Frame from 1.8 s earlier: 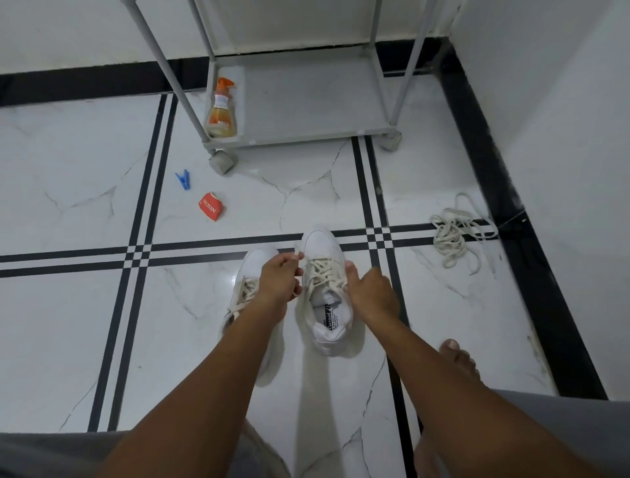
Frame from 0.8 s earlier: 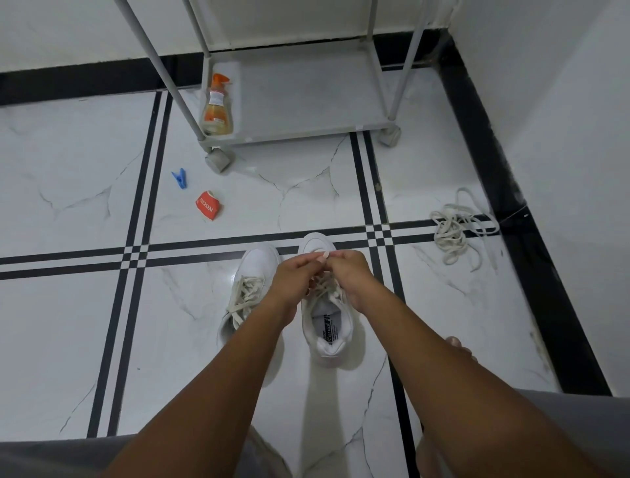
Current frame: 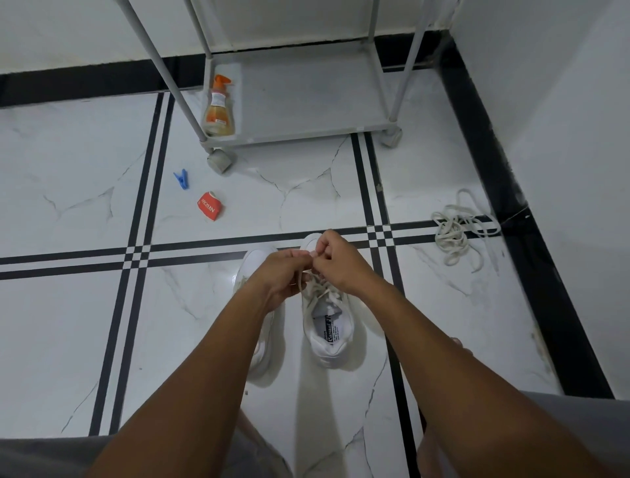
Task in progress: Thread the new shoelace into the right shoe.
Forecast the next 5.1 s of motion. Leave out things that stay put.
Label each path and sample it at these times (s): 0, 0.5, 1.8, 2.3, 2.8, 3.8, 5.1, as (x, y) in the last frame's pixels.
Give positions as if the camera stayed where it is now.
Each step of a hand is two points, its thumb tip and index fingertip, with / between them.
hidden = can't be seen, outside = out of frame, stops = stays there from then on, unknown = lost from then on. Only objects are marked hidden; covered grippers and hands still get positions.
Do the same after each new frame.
white sneaker: (326, 301) (326, 301) (327, 301) (326, 299) (327, 299) (327, 290) (326, 286)
left hand: (316, 259)/(317, 259) (314, 253)/(317, 256) (308, 251)/(317, 256) (296, 293)/(297, 263) (292, 278)/(293, 291) (319, 266)/(317, 263) (279, 276)/(252, 269)
right hand: (313, 255)/(317, 254) (317, 262)/(314, 256) (313, 246)/(309, 246) (354, 278)/(363, 250) (346, 289)/(350, 296) (316, 265)/(323, 261) (336, 278)/(342, 267)

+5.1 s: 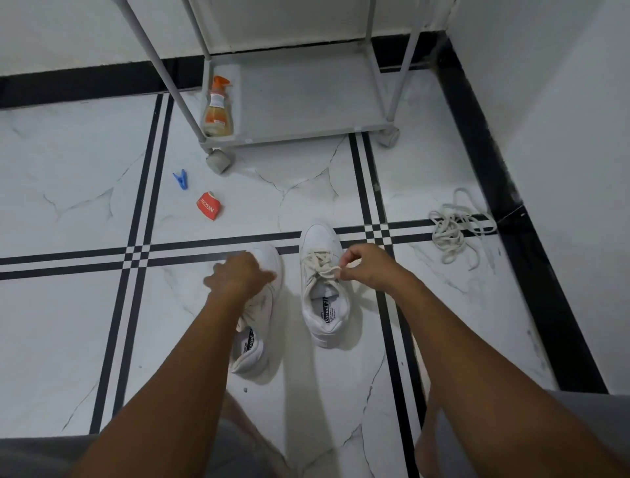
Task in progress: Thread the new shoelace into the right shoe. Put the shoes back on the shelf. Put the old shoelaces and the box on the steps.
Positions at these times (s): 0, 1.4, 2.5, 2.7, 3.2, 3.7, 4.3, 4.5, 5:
white sneaker: (324, 284) (325, 223) hidden hidden hidden outside outside outside outside
white sneaker: (255, 311) (281, 194) hidden hidden hidden hidden outside outside outside
left hand: (278, 275)/(251, 268) (298, 254)/(295, 235) unknown
right hand: (334, 276)/(339, 266) (323, 263)/(321, 242) unknown

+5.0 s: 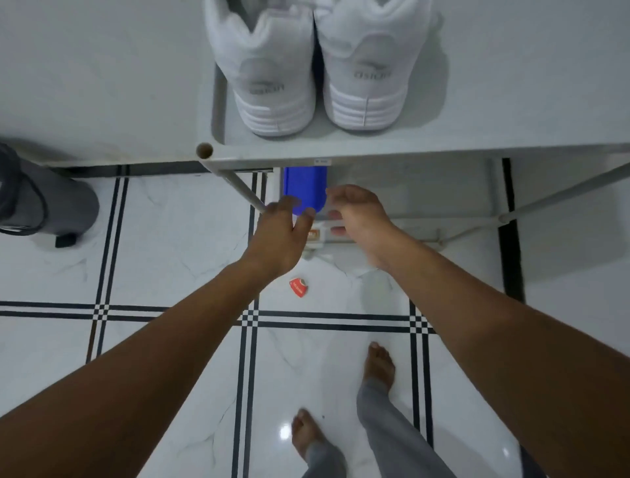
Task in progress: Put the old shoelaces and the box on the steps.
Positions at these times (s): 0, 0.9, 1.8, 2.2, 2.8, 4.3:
plastic box with blue lid: (305, 188) (434, 218) (466, 331) (460, 315) (450, 317) hidden
left hand: (309, 211)/(302, 203) (398, 216)/(375, 227) (455, 326)/(430, 310) (450, 313)/(432, 296) (445, 315)/(419, 297) unknown
right hand: (333, 200)/(324, 194) (413, 231)/(419, 247) (466, 344)/(490, 327) (455, 335)/(492, 312) (471, 328)/(470, 328) unknown

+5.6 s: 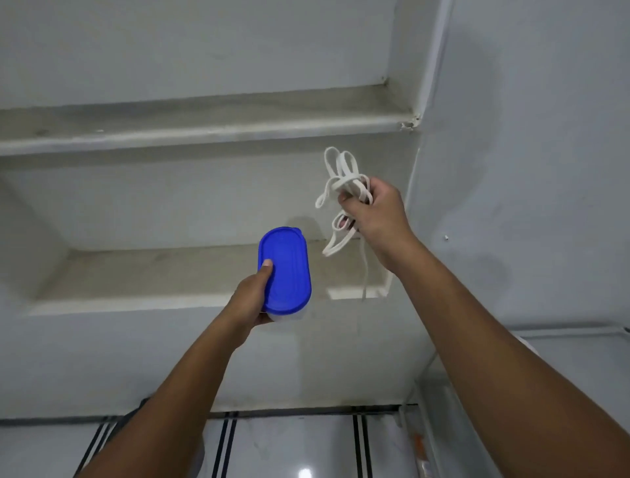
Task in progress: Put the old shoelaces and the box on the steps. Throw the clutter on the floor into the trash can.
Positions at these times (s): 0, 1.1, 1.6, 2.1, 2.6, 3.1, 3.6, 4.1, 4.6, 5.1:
plastic box with blue lid: (285, 271) (301, 273) (307, 263) stops
bundle of old white shoelaces: (344, 197) (340, 254) (340, 254) (349, 255) stops
left hand: (268, 260)/(283, 276) (295, 256)/(290, 273) (309, 237)/(294, 227) (349, 308)/(364, 316) (435, 448)/(449, 465) outside outside outside outside (423, 476)/(421, 474)
right hand: (343, 198)/(346, 198) (341, 252)/(345, 241) (344, 244)/(347, 236) (410, 335)/(402, 342) outside outside outside outside outside outside

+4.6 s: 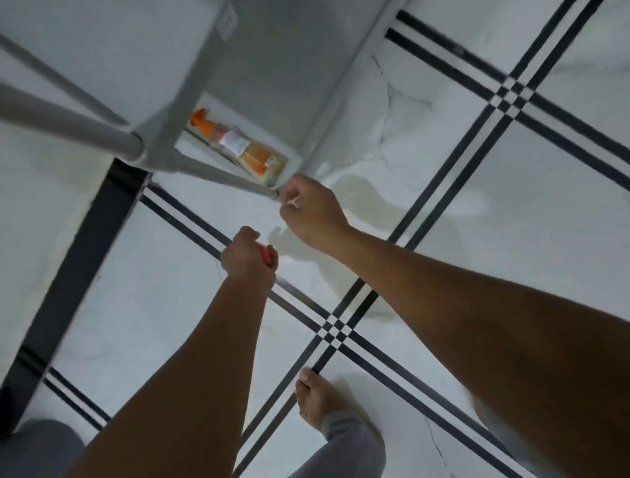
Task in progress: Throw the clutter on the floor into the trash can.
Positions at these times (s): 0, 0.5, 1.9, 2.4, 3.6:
small red packet: (265, 254) (236, 195) hidden hidden outside
orange pump bottle: (239, 148) (237, 147) hidden hidden outside
left hand: (263, 238)/(259, 241) (228, 163)/(224, 165) unknown
right hand: (287, 209)/(282, 205) (242, 168)/(261, 146) unknown

